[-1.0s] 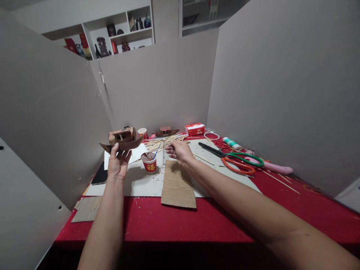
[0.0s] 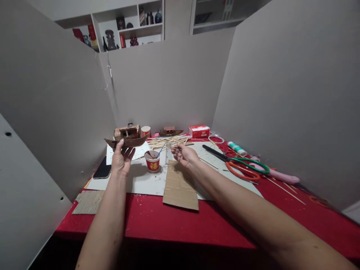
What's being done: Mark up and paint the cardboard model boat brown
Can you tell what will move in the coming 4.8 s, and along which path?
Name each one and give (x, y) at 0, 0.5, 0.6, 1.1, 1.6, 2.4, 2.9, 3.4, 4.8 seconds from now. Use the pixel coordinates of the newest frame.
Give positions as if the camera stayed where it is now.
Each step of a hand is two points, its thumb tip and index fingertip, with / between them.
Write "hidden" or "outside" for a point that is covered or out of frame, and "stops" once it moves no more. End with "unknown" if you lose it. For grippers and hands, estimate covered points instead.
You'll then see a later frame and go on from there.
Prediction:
brown cardboard model boat: (127, 139) (128, 140) (129, 140) (137, 137) stops
thin wooden stick: hidden hidden (167, 139) (166, 128) (166, 130) (165, 128) (150, 138) (149, 140) (141, 145)
left hand: (123, 140)/(122, 142) (125, 141)/(123, 142) (127, 141)/(124, 142) (133, 140)/(131, 138) (132, 139)/(130, 136) (133, 139)/(129, 137) (136, 139)/(131, 136) (124, 137)/(126, 137) (128, 139)/(127, 139)

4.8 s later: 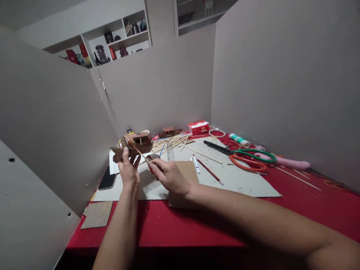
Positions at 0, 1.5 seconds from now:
thin wooden stick: (139, 152) (145, 148)
right hand: (151, 164)/(148, 168) (158, 151)/(153, 151)

